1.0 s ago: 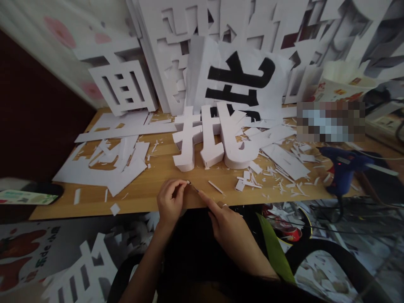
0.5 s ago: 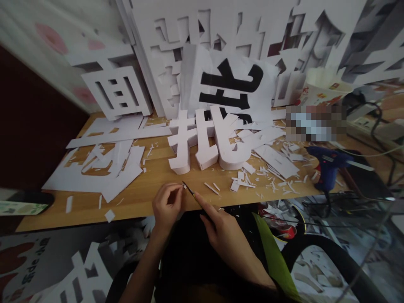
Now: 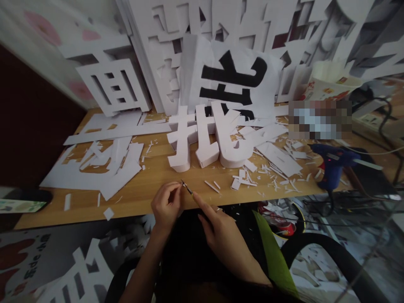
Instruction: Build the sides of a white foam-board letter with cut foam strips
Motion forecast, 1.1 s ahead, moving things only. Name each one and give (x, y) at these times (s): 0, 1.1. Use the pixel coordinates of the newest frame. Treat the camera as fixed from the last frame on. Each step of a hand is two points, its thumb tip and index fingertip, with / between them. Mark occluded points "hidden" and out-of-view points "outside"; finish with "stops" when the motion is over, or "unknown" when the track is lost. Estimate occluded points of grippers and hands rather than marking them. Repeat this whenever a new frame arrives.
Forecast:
yellow utility knife: (193, 194) (208, 204)
right hand: (203, 217)/(194, 194) (214, 218)/(205, 193)

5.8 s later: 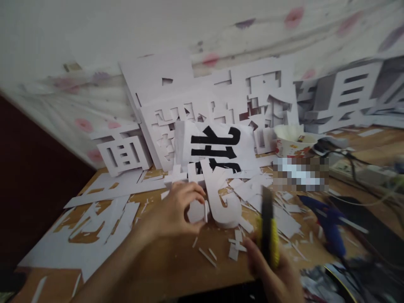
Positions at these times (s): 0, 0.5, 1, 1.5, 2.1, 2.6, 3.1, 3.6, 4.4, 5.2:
yellow utility knife: hidden (240, 280) (232, 279) (244, 279) (235, 271) outside outside outside outside (246, 284)
small white foam strip: (206, 212) outside outside outside (211, 245) (201, 265) (193, 283) (189, 300) (191, 300) outside
left hand: (201, 221)/(204, 206) outside/(206, 294) outside outside (205, 256)/(208, 250) (192, 272)/(198, 271) (180, 295)/(193, 283) (175, 300)/outside outside outside

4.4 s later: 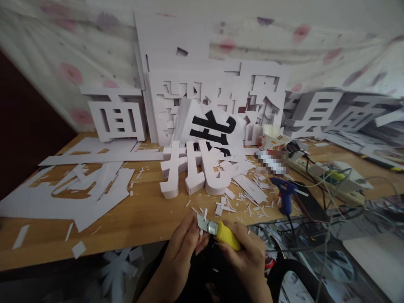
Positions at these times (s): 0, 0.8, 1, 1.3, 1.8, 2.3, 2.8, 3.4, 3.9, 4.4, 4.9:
yellow utility knife: (222, 233) (242, 210) (236, 208) (235, 209) (223, 213) (225, 207) (221, 223) (217, 232) (222, 231) (227, 233) (241, 232)
small white foam strip: (204, 219) (213, 231) (212, 230) (208, 228) (203, 230) (197, 210) (204, 215) (199, 213) (204, 214) (208, 215) (211, 224)
left hand: (198, 219)/(207, 231) (214, 235)/(216, 252) (214, 231)/(214, 253) (204, 220)/(204, 246) (197, 219)/(200, 231) (203, 215)/(205, 221) (201, 216)/(198, 238) (193, 218)/(198, 230) (199, 218)/(199, 235) (203, 220)/(202, 237) (210, 230)/(203, 253)
right hand: (217, 240)/(219, 225) (222, 219)/(215, 219) (219, 222)/(213, 223) (215, 223)/(213, 233) (210, 221)/(210, 236) (216, 214)/(207, 222) (220, 228)/(214, 223) (211, 237)/(215, 226) (215, 235)/(220, 226) (224, 240)/(227, 228) (237, 236)/(236, 225)

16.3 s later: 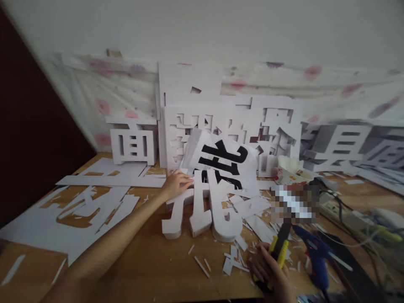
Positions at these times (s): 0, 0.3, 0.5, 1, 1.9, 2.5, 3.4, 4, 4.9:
yellow utility knife: (280, 246) (278, 242) (274, 230) (225, 178) (201, 171) (199, 172) (200, 171) (226, 185) (262, 238)
right hand: (262, 247)/(257, 246) (270, 245)/(266, 255) (260, 233)/(261, 239) (223, 182)/(225, 182) (205, 169)/(206, 173) (208, 167)/(203, 172) (208, 169)/(204, 173) (218, 188)/(219, 188) (264, 253)/(266, 241)

